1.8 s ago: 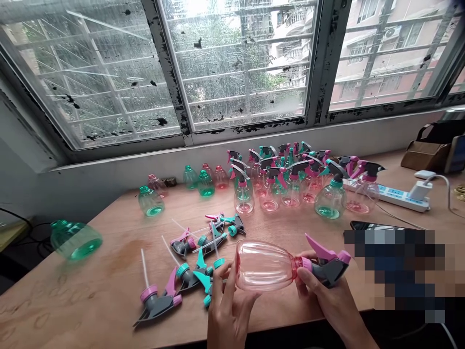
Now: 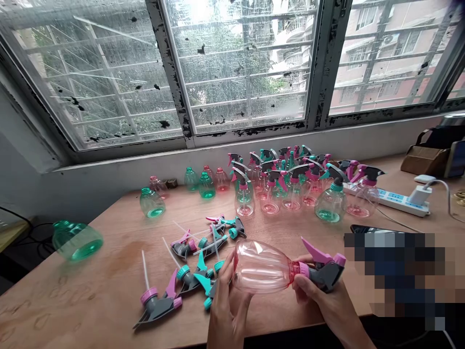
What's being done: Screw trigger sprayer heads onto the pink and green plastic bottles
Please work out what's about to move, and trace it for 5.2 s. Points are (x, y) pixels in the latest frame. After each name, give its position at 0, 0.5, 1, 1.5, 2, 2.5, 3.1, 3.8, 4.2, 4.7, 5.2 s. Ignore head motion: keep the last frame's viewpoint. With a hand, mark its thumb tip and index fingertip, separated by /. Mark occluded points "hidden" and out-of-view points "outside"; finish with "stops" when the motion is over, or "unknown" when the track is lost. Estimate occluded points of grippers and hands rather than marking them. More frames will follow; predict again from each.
left hand: (246, 287)/(235, 259) (251, 290)/(233, 260) (248, 289)/(235, 263) (248, 288)/(235, 261) (256, 293)/(234, 261) (255, 293)/(236, 263) (255, 294)/(235, 264) (251, 292)/(237, 266) (253, 298)/(239, 271) (253, 294)/(237, 264) (251, 292)/(234, 262)

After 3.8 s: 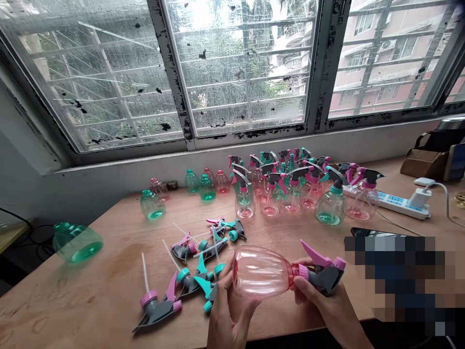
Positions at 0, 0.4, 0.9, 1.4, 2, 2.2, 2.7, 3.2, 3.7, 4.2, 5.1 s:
right hand: (296, 273)/(295, 269) (296, 272)/(295, 267) (296, 270)/(293, 266) (296, 271)/(294, 267) (298, 269)/(295, 265) (297, 270)/(297, 254) (296, 270)/(296, 252) (299, 269)/(295, 254) (298, 270)/(294, 262) (298, 269)/(295, 255) (298, 269)/(297, 250)

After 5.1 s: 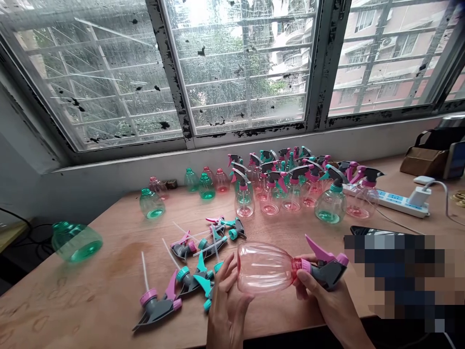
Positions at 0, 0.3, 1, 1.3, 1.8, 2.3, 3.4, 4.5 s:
pink plastic bottle: (266, 269) (264, 270) (266, 271) (267, 270) (268, 276) (264, 281) (260, 286) (262, 282)
left hand: (243, 292)/(240, 271) (250, 298)/(239, 273) (252, 295)/(241, 270) (255, 297)/(241, 268) (254, 297)/(238, 266) (261, 306)/(232, 260) (260, 316)/(229, 261) (247, 308)/(231, 258)
right hand: (297, 267)/(296, 249) (296, 268)/(294, 252) (298, 270)/(295, 253) (298, 269)/(296, 252) (302, 268)/(299, 259) (299, 270)/(296, 266) (297, 276)/(295, 269) (300, 278)/(297, 275)

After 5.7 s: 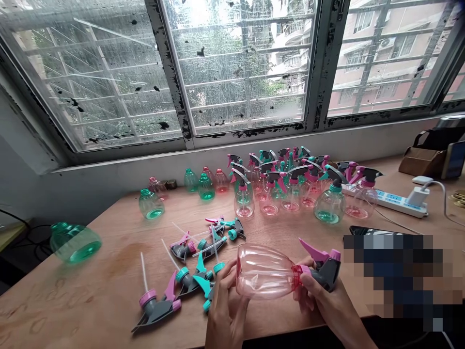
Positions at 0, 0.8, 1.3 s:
pink plastic bottle: (266, 271) (255, 279) (249, 281)
pink and grey trigger sprayer head: (324, 271) (316, 284) (313, 299)
left hand: (250, 293)/(240, 269) (246, 300)/(233, 270) (243, 317)/(216, 261)
right hand: (299, 272)/(297, 272) (286, 289)/(287, 284) (282, 296)/(281, 280)

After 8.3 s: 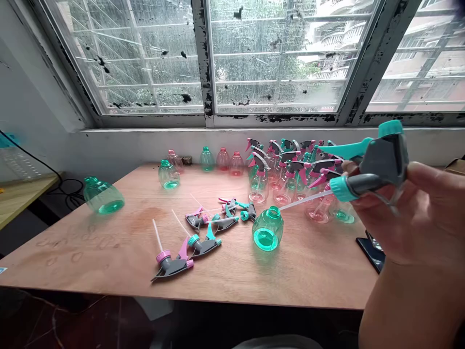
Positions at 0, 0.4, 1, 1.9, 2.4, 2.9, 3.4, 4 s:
green plastic bottle: (267, 231) (267, 231) (267, 231) (270, 247) (267, 246) (262, 243) (265, 241) (269, 241)
teal and grey trigger sprayer head: (378, 163) (283, 190) (275, 197) (321, 239) (327, 258) (319, 258) (325, 258) (330, 256)
right hand: (379, 159)/(372, 161) (291, 188)/(288, 185) (268, 212)/(271, 200) (302, 249)/(304, 240) (295, 256)/(299, 246) (293, 255)/(291, 253) (296, 255)/(295, 254) (300, 249)/(301, 249)

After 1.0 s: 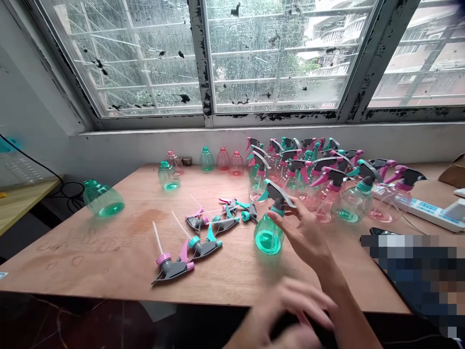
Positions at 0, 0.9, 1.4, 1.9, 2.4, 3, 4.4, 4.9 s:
green plastic bottle: (269, 234) (272, 249) (269, 248) (264, 245) (267, 243) (271, 242) (271, 237) (260, 241)
teal and grey trigger sprayer head: (277, 197) (325, 239) (331, 260) (323, 260) (330, 259) (335, 258) (329, 254) (315, 257)
right hand: (269, 213)/(273, 200) (305, 251)/(307, 241) (299, 258)/(302, 247) (296, 257)/(294, 254) (299, 256)/(298, 256) (303, 251)/(304, 250) (302, 248)/(302, 248) (288, 254)/(287, 249)

